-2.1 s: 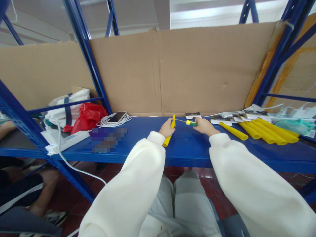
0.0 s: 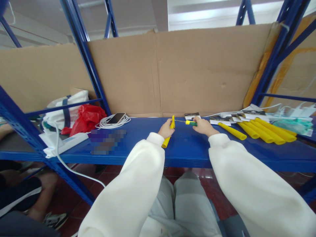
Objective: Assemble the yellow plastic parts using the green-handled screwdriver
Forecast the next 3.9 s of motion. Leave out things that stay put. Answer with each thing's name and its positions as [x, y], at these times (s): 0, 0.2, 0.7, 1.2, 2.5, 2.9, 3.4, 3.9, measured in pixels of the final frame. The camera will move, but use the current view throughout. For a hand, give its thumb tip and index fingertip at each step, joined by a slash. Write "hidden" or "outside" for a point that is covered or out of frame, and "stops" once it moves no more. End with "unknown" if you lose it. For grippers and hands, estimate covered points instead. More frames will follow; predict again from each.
green-handled screwdriver: [190, 122] [190, 123] [189, 124] [190, 124] [186, 132] stops
left hand: [173, 130]/[174, 120] [173, 130]/[174, 120] [173, 130]/[174, 121] [173, 130]/[174, 120] [179, 132]/[184, 122] [179, 132]/[184, 122] [179, 132]/[181, 120] [178, 132]/[181, 121]
right hand: [194, 126]/[192, 123] [193, 126]/[192, 124] [193, 127]/[192, 127] [192, 127]/[191, 127] [183, 124]/[184, 126] [184, 123]/[184, 126] [191, 121]/[189, 123] [203, 123]/[201, 123]

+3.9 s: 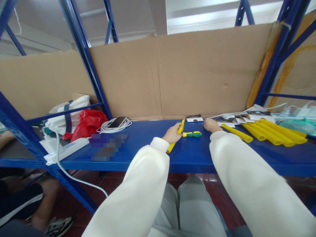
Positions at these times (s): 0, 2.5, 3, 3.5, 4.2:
yellow plastic scraper handle: [177, 135] [173, 129] [172, 130] [171, 130] [174, 130]
metal scraper blade: hidden [188, 124] [198, 125] [208, 126] hidden
left hand: [181, 135]/[183, 124] [175, 131]/[185, 125] [173, 131]/[182, 125] [173, 133]/[183, 126] [176, 133]/[186, 125]
right hand: [205, 125]/[203, 125] [190, 123]/[188, 126] unknown

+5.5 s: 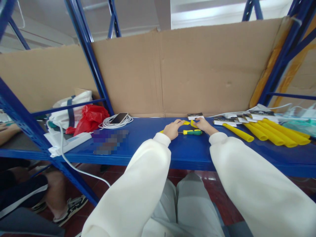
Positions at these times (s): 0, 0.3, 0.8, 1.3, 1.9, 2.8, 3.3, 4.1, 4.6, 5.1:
yellow plastic scraper handle: [176, 127] [177, 127] [177, 127] [177, 127] [180, 127] [182, 116] [179, 121] [182, 121] stops
left hand: [175, 129]/[186, 122] [176, 129]/[186, 122] [176, 129]/[185, 123] [176, 130]/[186, 123] [176, 129]/[183, 124] [180, 124]/[183, 116] [181, 124]/[178, 121] [188, 127]/[186, 122] [188, 126]/[185, 121] [187, 121]/[186, 116]
right hand: [192, 123]/[193, 120] [195, 124]/[192, 123] [191, 127]/[187, 128] [189, 126]/[193, 128] [191, 126]/[192, 128] [202, 109]/[200, 114] [199, 115]/[197, 116] stops

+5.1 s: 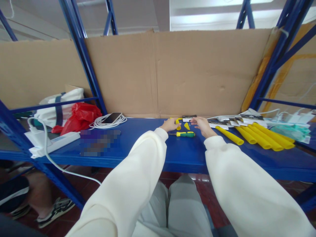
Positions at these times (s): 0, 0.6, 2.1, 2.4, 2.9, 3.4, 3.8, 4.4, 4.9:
yellow plastic scraper handle: [229, 135] [228, 131] [169, 121] [153, 122] [158, 125] [161, 127] [163, 128] stops
black and white card sleeve: [215, 124] [215, 124] [168, 117] [172, 119] [189, 115] [189, 119] stops
left hand: [181, 123]/[180, 118] [165, 124]/[169, 121] [161, 110]/[167, 113] [153, 117]/[156, 116] [158, 120]/[157, 118] [164, 123]/[162, 117] [165, 123]/[164, 118] [167, 124]/[164, 118] [168, 124]/[165, 118]
right hand: [192, 118]/[191, 120] [217, 129]/[220, 128] [173, 118]/[175, 120] [178, 113]/[183, 117] [196, 115]/[197, 114] [193, 117]/[192, 116] [192, 117]/[191, 115] [188, 119]/[189, 114] [187, 118]/[188, 115]

